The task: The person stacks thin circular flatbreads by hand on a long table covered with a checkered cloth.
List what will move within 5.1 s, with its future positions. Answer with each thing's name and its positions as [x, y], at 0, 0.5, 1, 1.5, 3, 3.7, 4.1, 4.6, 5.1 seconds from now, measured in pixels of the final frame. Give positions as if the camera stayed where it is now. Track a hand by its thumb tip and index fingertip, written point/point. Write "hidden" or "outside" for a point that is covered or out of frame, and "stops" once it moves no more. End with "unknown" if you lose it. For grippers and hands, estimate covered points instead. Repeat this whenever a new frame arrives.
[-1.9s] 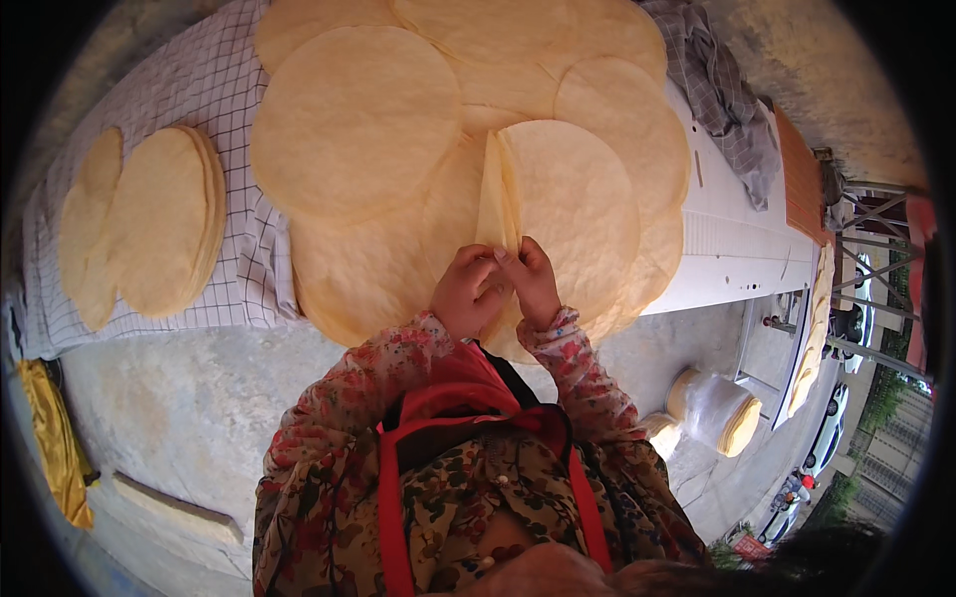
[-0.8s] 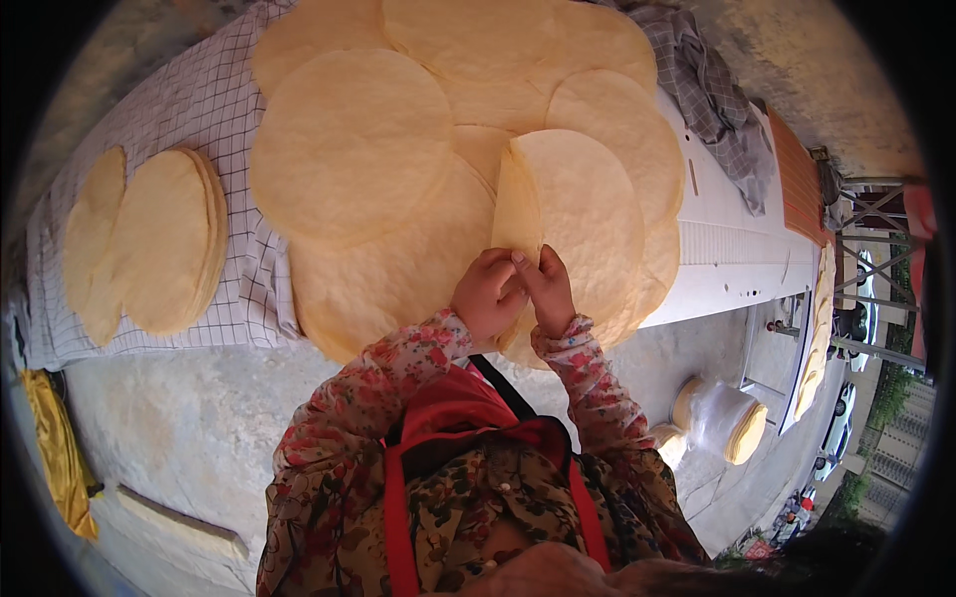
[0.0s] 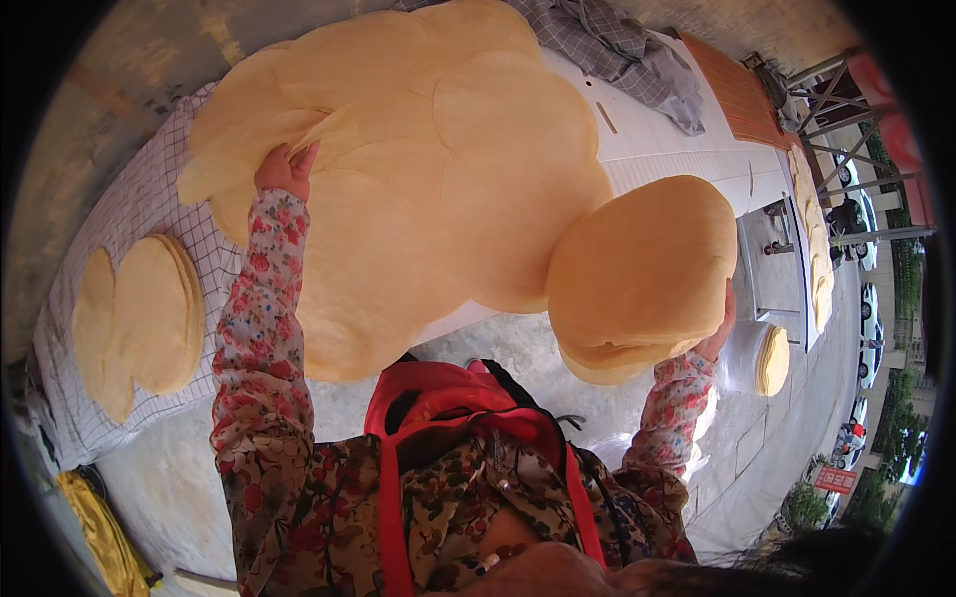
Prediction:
stack of round flatbreads: [642, 272] [740, 169] [452, 182] [456, 181] [433, 183] [434, 190] [448, 197] [446, 197] [460, 198]
thin round flatbread: [276, 137] [459, 164] hidden hidden hidden hidden hidden hidden hidden
left hand: [286, 143]/[290, 131] [410, 219]/[411, 208] [408, 245]/[417, 236] [415, 250]/[422, 240] [414, 274]/[419, 247] [425, 264]/[416, 236] [424, 268]/[418, 240] [412, 270]/[415, 238] [419, 259]/[420, 244]
right hand: [723, 284]/[709, 265] [745, 180]/[751, 172] [435, 246]/[440, 240] [424, 250]/[432, 234] [419, 267]/[417, 249] [423, 241]/[418, 235] [471, 279]/[466, 272] [458, 290]/[456, 267] [458, 285]/[453, 251]

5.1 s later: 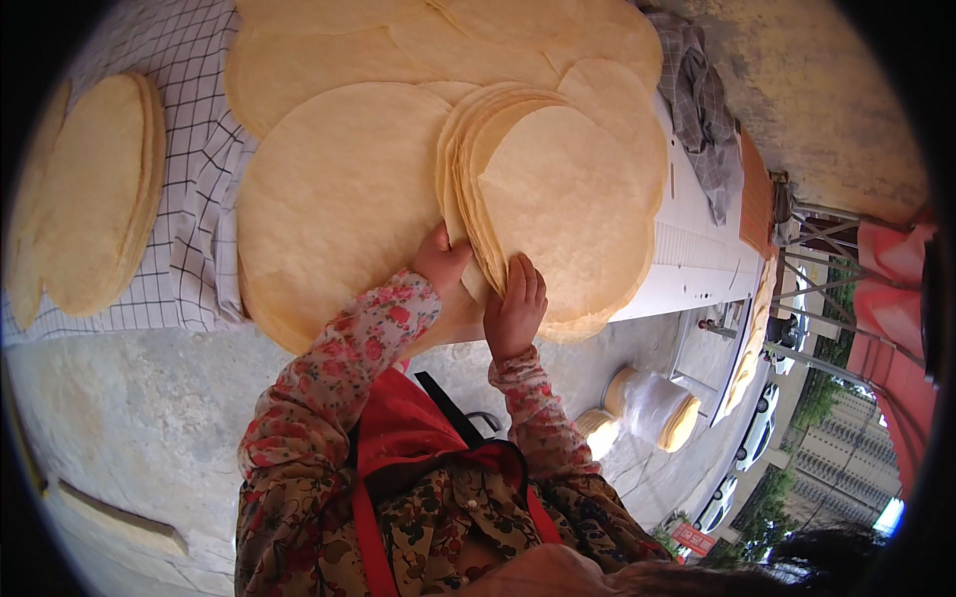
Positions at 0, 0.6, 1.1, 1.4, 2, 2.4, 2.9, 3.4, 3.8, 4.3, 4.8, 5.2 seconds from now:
stack of round flatbreads: [550, 201] [545, 201] [543, 200] [542, 200] [539, 200] [541, 200] [537, 195] [528, 197] [512, 192] [528, 200] [542, 204] [535, 197]
left hand: [470, 241]/[473, 223] [474, 247]/[480, 226] [474, 239]/[478, 221] [475, 244]/[480, 222] [468, 242]/[474, 226] [465, 238]/[472, 227] [465, 238]/[468, 217] [443, 109]/[427, 106] [432, 124]/[417, 105] [431, 165]/[436, 148] [450, 218]/[451, 203] [471, 280]/[467, 248]
right hand: [505, 290]/[522, 256] [483, 295]/[507, 255] [513, 288]/[516, 262] [497, 295]/[515, 259] [499, 297]/[513, 262] [502, 290]/[514, 264] [467, 268]/[489, 235] [600, 266]/[618, 264] [576, 266]/[598, 260] [607, 260]/[610, 253] [583, 290]/[603, 276] [561, 285]/[580, 265]

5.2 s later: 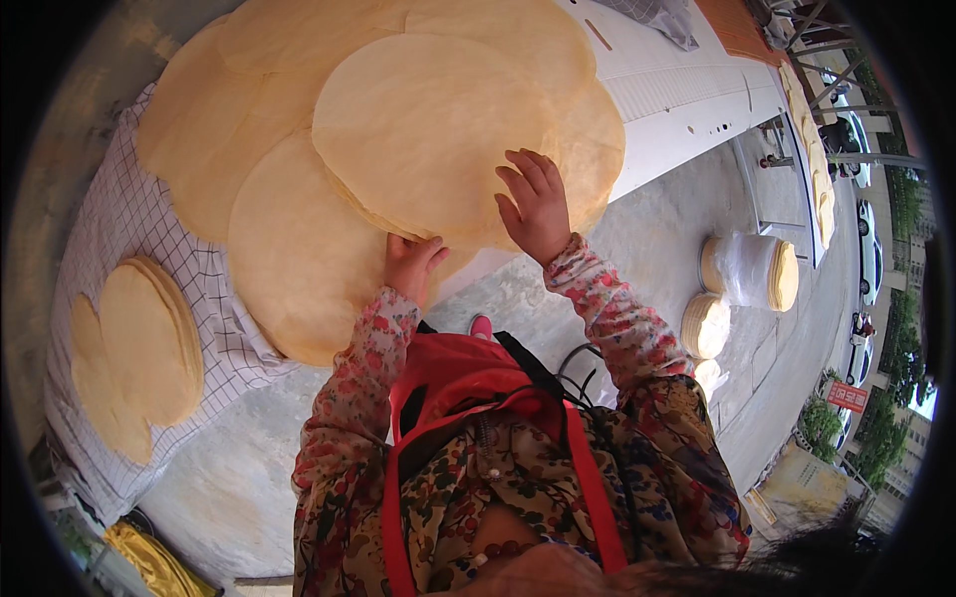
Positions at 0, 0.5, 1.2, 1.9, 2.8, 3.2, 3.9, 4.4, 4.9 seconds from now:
left hand: [434, 239]/[420, 216] [437, 238]/[422, 213] [439, 237]/[423, 208] [427, 226]/[420, 209] [435, 227]/[423, 211] [425, 224]/[423, 211] [354, 186]/[344, 175] [356, 180]/[348, 177] [361, 165]/[362, 182]
right hand: [504, 198]/[503, 171] [453, 213]/[446, 201] [446, 225]/[429, 201] [463, 229]/[456, 208] [472, 219]/[461, 203] [434, 221]/[429, 207] [451, 200]/[453, 179] [549, 153]/[569, 137] [554, 142]/[560, 148]

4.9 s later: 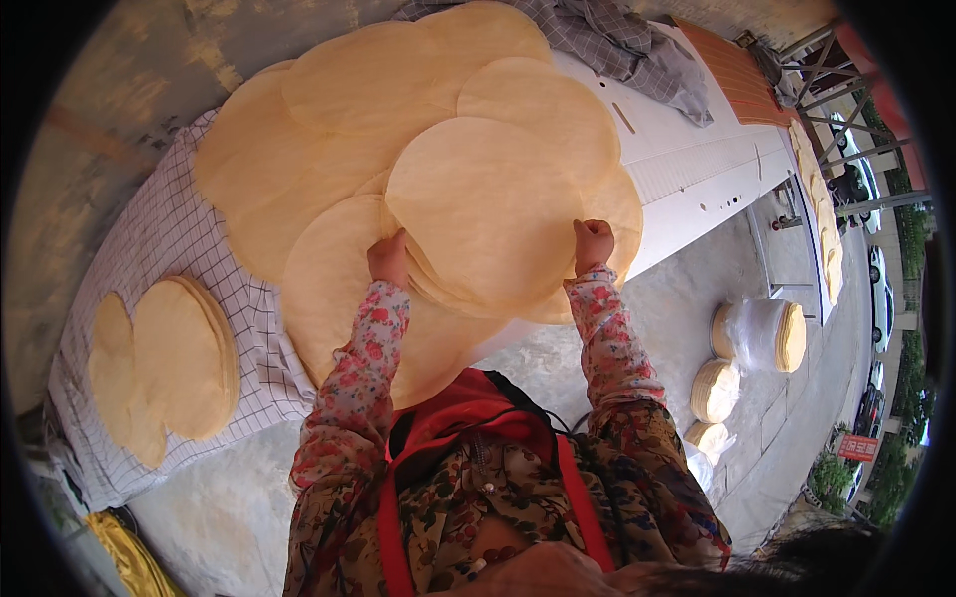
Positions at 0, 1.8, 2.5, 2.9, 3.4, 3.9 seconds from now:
stack of round flatbreads: [485, 213] [682, 185] [734, 127] [654, 171] [667, 170] [676, 165]
left hand: [404, 232]/[404, 248] [574, 228]/[591, 218] [675, 121]/[671, 113] [631, 190]/[622, 189] [678, 223]/[667, 217] [647, 205]/[634, 197]
right hand: [575, 221]/[581, 227] [772, 184]/[757, 161] [799, 143]/[787, 127] [704, 182]/[697, 181] [701, 144]/[696, 139] [694, 152]/[695, 135]

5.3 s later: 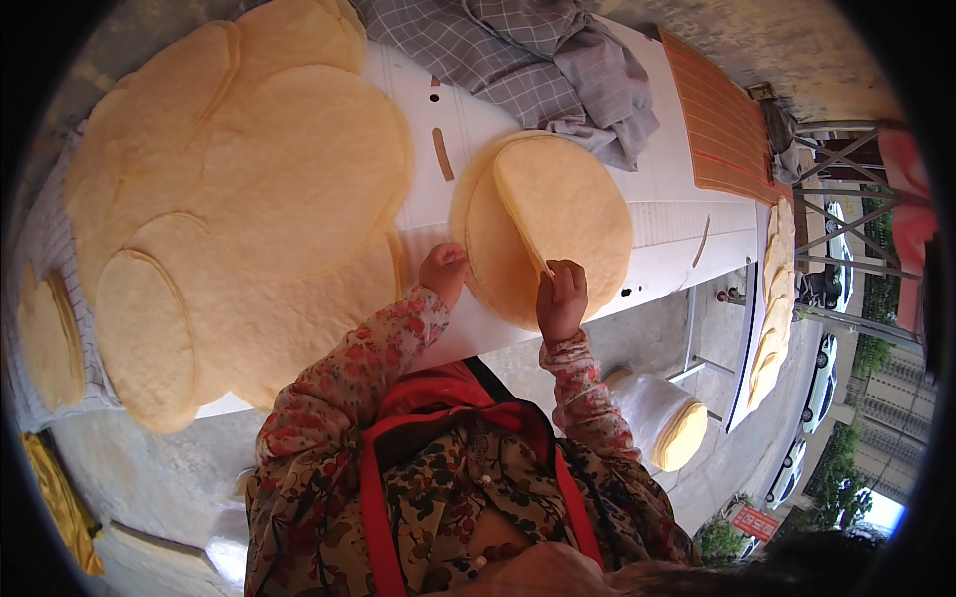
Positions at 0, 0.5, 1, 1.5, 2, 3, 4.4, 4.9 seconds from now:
stack of round flatbreads: [545, 227] [550, 227] [552, 230] [549, 229] [547, 231] [565, 238] [553, 238] [551, 239]
left hand: [467, 260]/[463, 251] [487, 265]/[486, 266] [498, 264]/[501, 265] [463, 250]/[459, 245] [468, 243]/[467, 245] [478, 260]/[473, 252] [479, 274]/[475, 266] [466, 266]/[459, 263]
right hand: [545, 280]/[545, 265] [548, 286]/[543, 270] [511, 290]/[511, 267] [555, 272]/[553, 251] [502, 277]/[502, 259] [547, 296]/[542, 277] [511, 293]/[511, 275] [505, 285]/[512, 263]

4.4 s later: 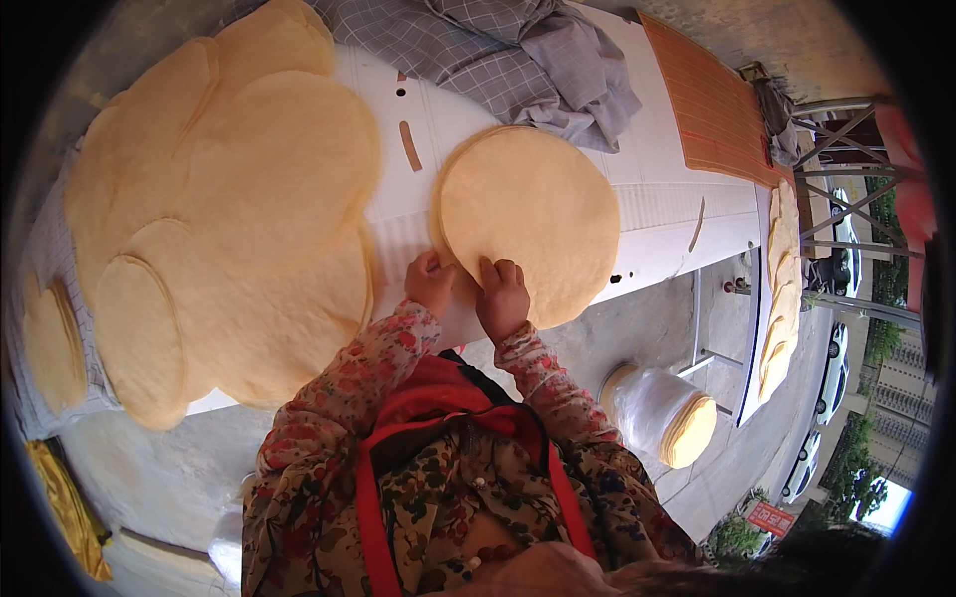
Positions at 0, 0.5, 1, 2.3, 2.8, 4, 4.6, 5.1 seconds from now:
stack of round flatbreads: [527, 224] [526, 226] [525, 227] [504, 228] [496, 225] [501, 220] stops
grey checkered cloth: [500, 63] [500, 63] [500, 63] [500, 63] [500, 63] [500, 63] [478, 30] [482, 35]
left hand: [451, 265]/[448, 258] [439, 259]/[433, 257] [423, 243]/[409, 232] [426, 239]/[415, 217] [415, 226]/[399, 217] [417, 206]/[392, 218] [430, 224]/[403, 230] [428, 235]/[409, 234]
right hand: [485, 284]/[483, 264] [475, 275]/[480, 251] [524, 305]/[545, 282] [579, 257]/[570, 251] [570, 243]/[575, 239] [579, 233]/[588, 223] [575, 92]/[576, 83] [545, 194]/[558, 161]

